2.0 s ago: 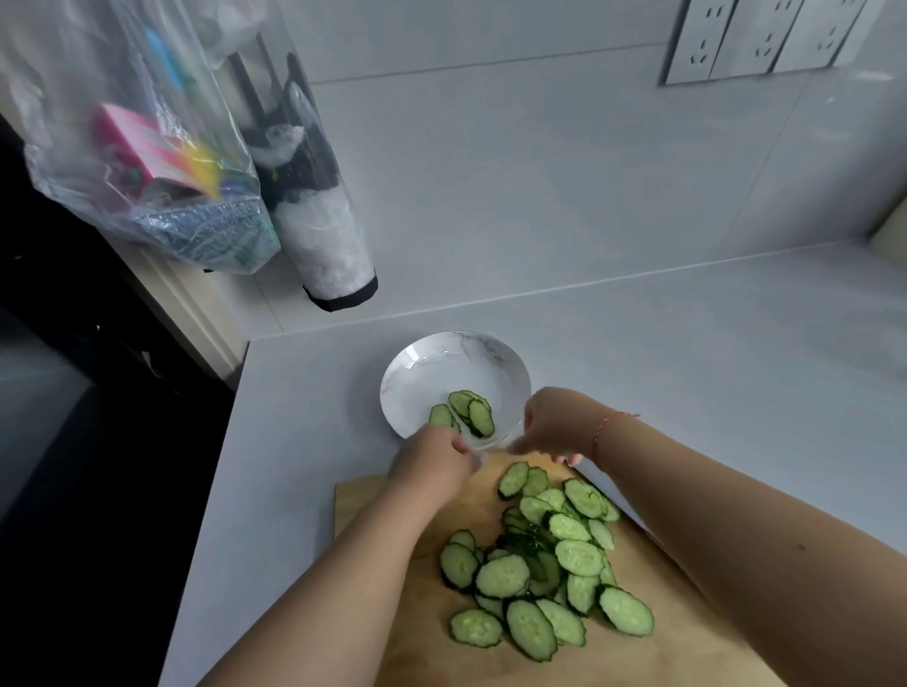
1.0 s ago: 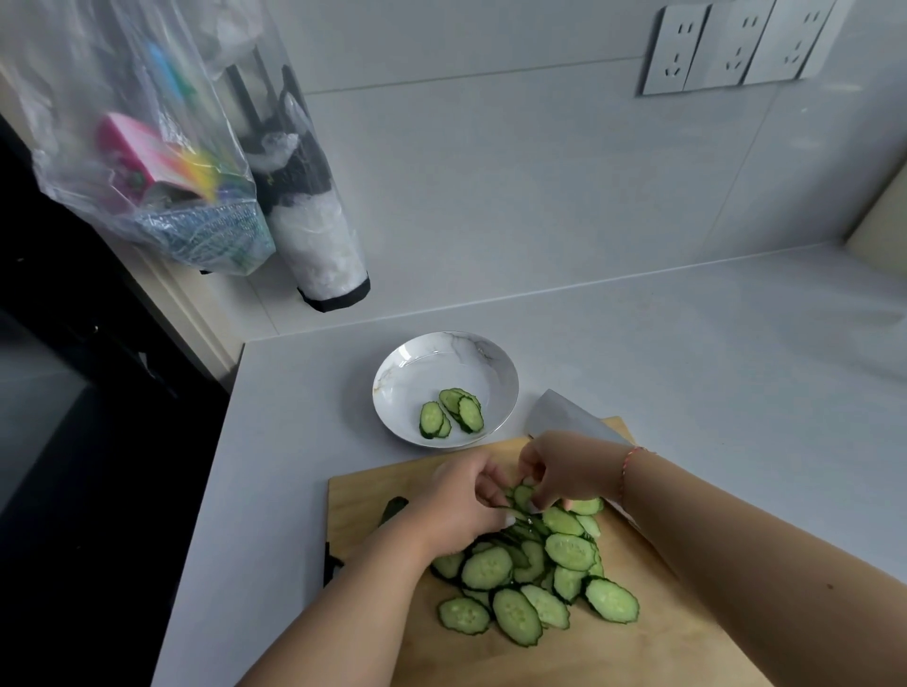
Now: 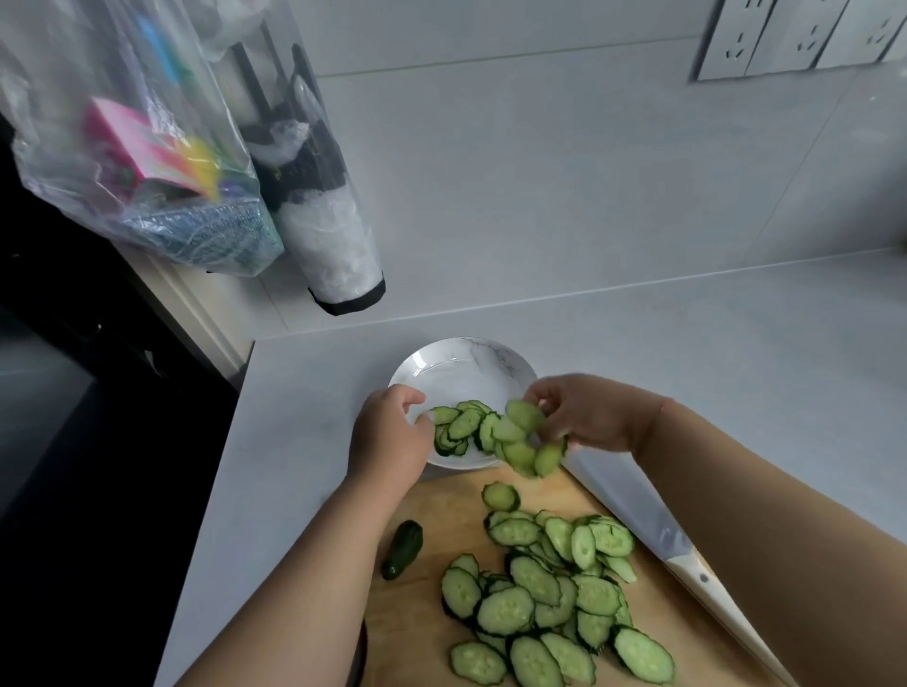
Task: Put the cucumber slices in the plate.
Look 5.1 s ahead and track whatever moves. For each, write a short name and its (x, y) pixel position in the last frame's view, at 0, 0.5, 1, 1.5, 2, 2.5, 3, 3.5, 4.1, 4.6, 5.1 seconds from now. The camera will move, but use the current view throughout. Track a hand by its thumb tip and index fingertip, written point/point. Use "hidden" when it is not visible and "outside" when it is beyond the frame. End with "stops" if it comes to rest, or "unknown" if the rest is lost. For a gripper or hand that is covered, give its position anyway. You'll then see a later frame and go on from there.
handful of cucumber slices: (524, 439) (489, 408) (489, 408) hidden hidden hidden hidden hidden hidden hidden hidden
handful of cucumber slices: hidden hidden hidden (565, 540) (566, 539) (561, 555) (515, 413) (508, 412) (508, 412) hidden hidden
small bunch of cucumber slices: (461, 589) (461, 589) (461, 589) (461, 589) (463, 588) (463, 605) (432, 426) (438, 412) (438, 412) hidden hidden
small bunch of cucumber slices: hidden hidden hidden hidden hidden (506, 611) (506, 611) (506, 611) (513, 614) (457, 440) (451, 398)
handful of cucumber slices: hidden hidden hidden hidden hidden hidden (542, 589) (542, 589) (536, 595) (521, 422) (496, 394)
left hand: (423, 408)/(420, 389) (471, 489)/(467, 477) (522, 534)/(495, 512) (437, 409)/(429, 401) (464, 602)/(482, 527) (468, 619)/(465, 576) (437, 424)/(423, 410) (520, 558)/(510, 522) (532, 634)/(500, 576) (482, 428)/(458, 433) (446, 415)/(447, 406)
right hand: (536, 450)/(525, 425) (501, 393)/(509, 379) (507, 481)/(521, 477) (509, 408)/(512, 404) (572, 557)/(526, 507) (565, 573)/(541, 532) (501, 429)/(521, 421) (543, 534)/(540, 500) (545, 618)/(546, 569) (516, 445)/(530, 422) (514, 400)/(507, 396)

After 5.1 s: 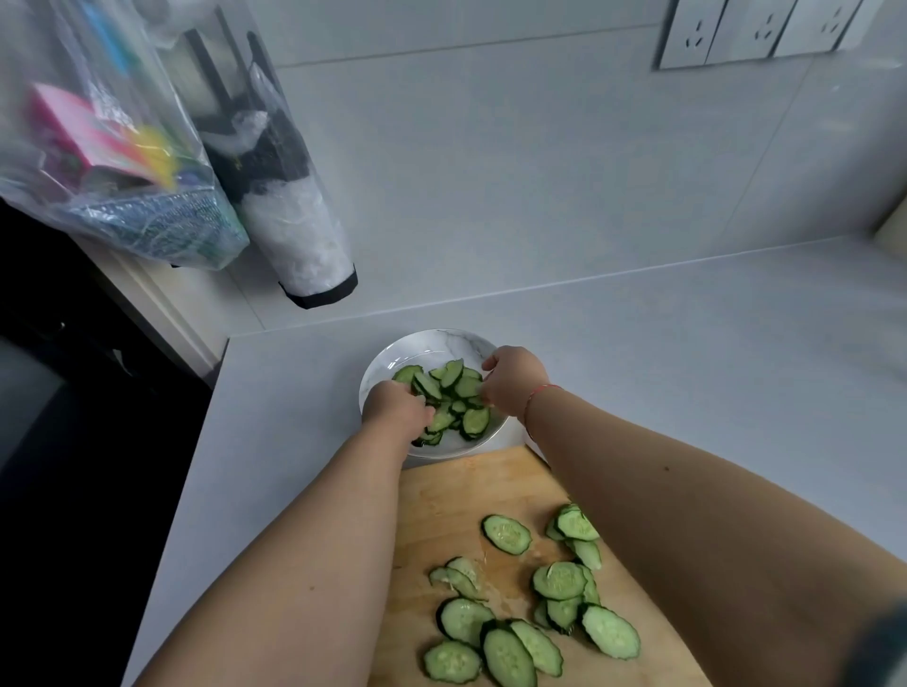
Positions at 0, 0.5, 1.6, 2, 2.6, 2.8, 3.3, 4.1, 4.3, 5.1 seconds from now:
small bunch of cucumber slices: (506, 534) (510, 535) (577, 568) (479, 485) (407, 400) (403, 401) (403, 401) hidden hidden hidden
handful of cucumber slices: (564, 586) (564, 586) (610, 619) (589, 602) (443, 415) (449, 421) (449, 421) hidden hidden hidden
small bunch of cucumber slices: (609, 630) (609, 630) (609, 630) (609, 630) (609, 630) (609, 630) (573, 621) (472, 515) (462, 401) (491, 429)
left hand: (420, 406)/(419, 396) (509, 523)/(502, 488) (575, 602)/(568, 548) (512, 501)/(490, 490) (402, 393)/(387, 384) (396, 390)/(387, 371) (491, 518)/(489, 510) (466, 634)/(435, 580) (470, 662)/(445, 583) (471, 652)/(454, 588)
right hand: (486, 388)/(480, 385) (564, 517)/(542, 484) (618, 624)/(631, 610) (594, 624)/(607, 613) (434, 407)/(446, 387) (466, 403)/(469, 385) (578, 609)/(566, 538) (482, 483)/(497, 491) (477, 399)/(468, 381) (505, 682)/(513, 609)

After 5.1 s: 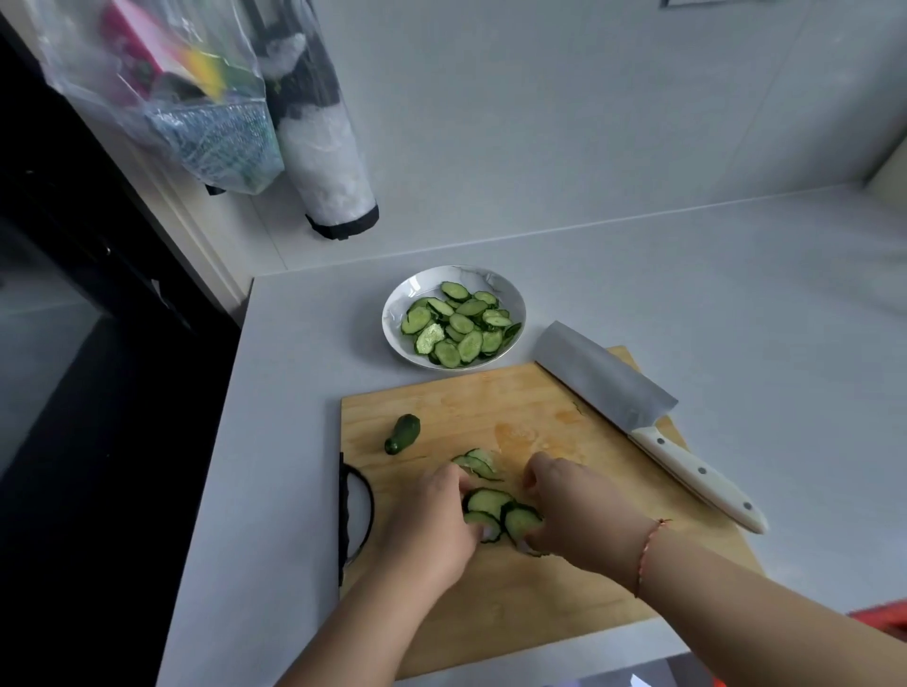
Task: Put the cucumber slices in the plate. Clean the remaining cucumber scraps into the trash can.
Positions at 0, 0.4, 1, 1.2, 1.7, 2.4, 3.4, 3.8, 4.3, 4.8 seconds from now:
cleaver with white handle: (631, 402) (631, 402) (631, 402) (631, 402) (631, 402) (631, 402) (645, 442) (695, 504) (654, 510) (601, 559)
small bunch of cucumber slices: (483, 516) (477, 508) (443, 314) (444, 321) stops
handful of cucumber slices: (523, 525) (516, 515) (493, 308) (470, 309) stops
left hand: (491, 514)/(475, 467) (492, 509)/(485, 498) (429, 315)/(423, 302) (428, 328)/(422, 302) (407, 357)/(399, 338) (410, 443)/(403, 419) (463, 444)/(469, 416) (462, 443)/(470, 414) (460, 441)/(468, 414) (469, 445)/(482, 420)
right hand: (520, 537)/(526, 485) (511, 525)/(517, 505) (493, 313)/(494, 312) (501, 309)/(495, 296) (505, 340)/(500, 339) (581, 432)/(588, 418) (688, 477)/(674, 472) (732, 542)/(728, 560) (693, 561)/(693, 512) (657, 629)/(639, 560)

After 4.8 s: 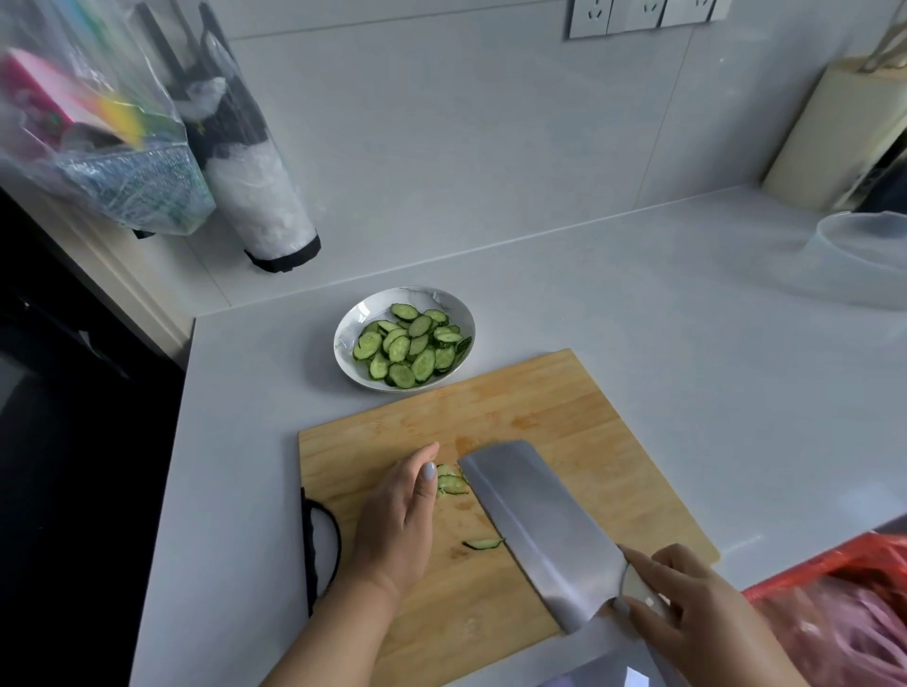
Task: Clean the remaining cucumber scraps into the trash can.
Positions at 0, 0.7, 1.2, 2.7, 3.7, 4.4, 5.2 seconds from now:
cleaver with white handle: (564, 555) (503, 592) (619, 598) outside outside outside outside
clump of thin cucumber scraps: (451, 482) (452, 481) (552, 455) outside hidden hidden hidden
left hand: (428, 463)/(440, 436) (417, 478)/(432, 447) (536, 464)/(538, 423) outside (809, 592)/(816, 581) (843, 649)/outside (839, 652)/(869, 590)
right hand: (620, 614)/(600, 551) (526, 676)/(523, 617) outside/(650, 630) outside outside outside outside

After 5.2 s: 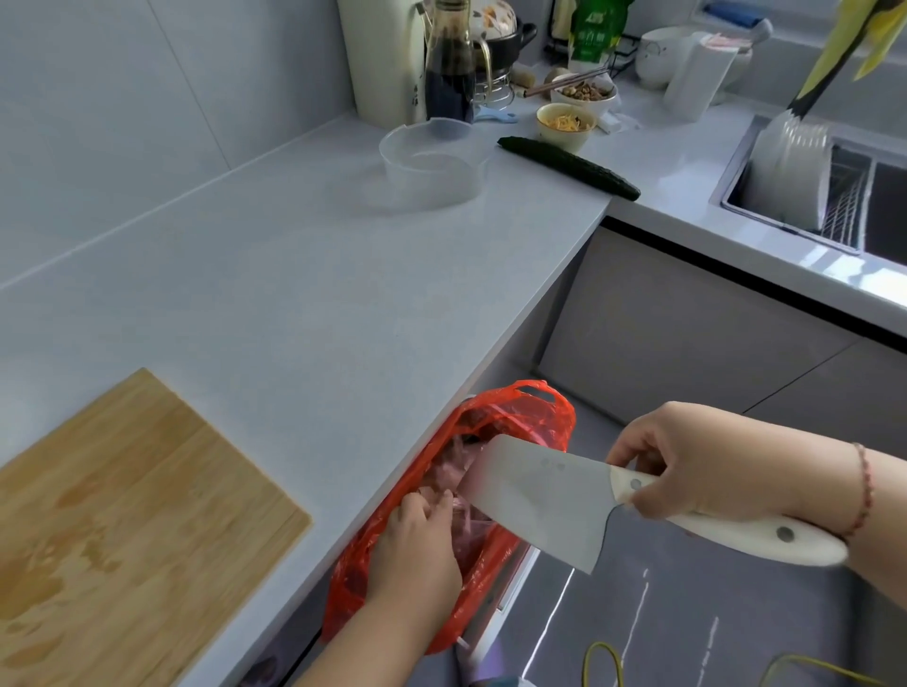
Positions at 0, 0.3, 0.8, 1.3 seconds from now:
cleaver with white handle: (570, 499) (570, 483) (384, 417) (26, 502)
left hand: (430, 532)/(448, 463) (422, 514)/(432, 476) (220, 505)/(237, 481) outside
right hand: (627, 509)/(607, 486) (641, 507)/(618, 476) (454, 454)/(423, 406) (137, 519)/(80, 513)

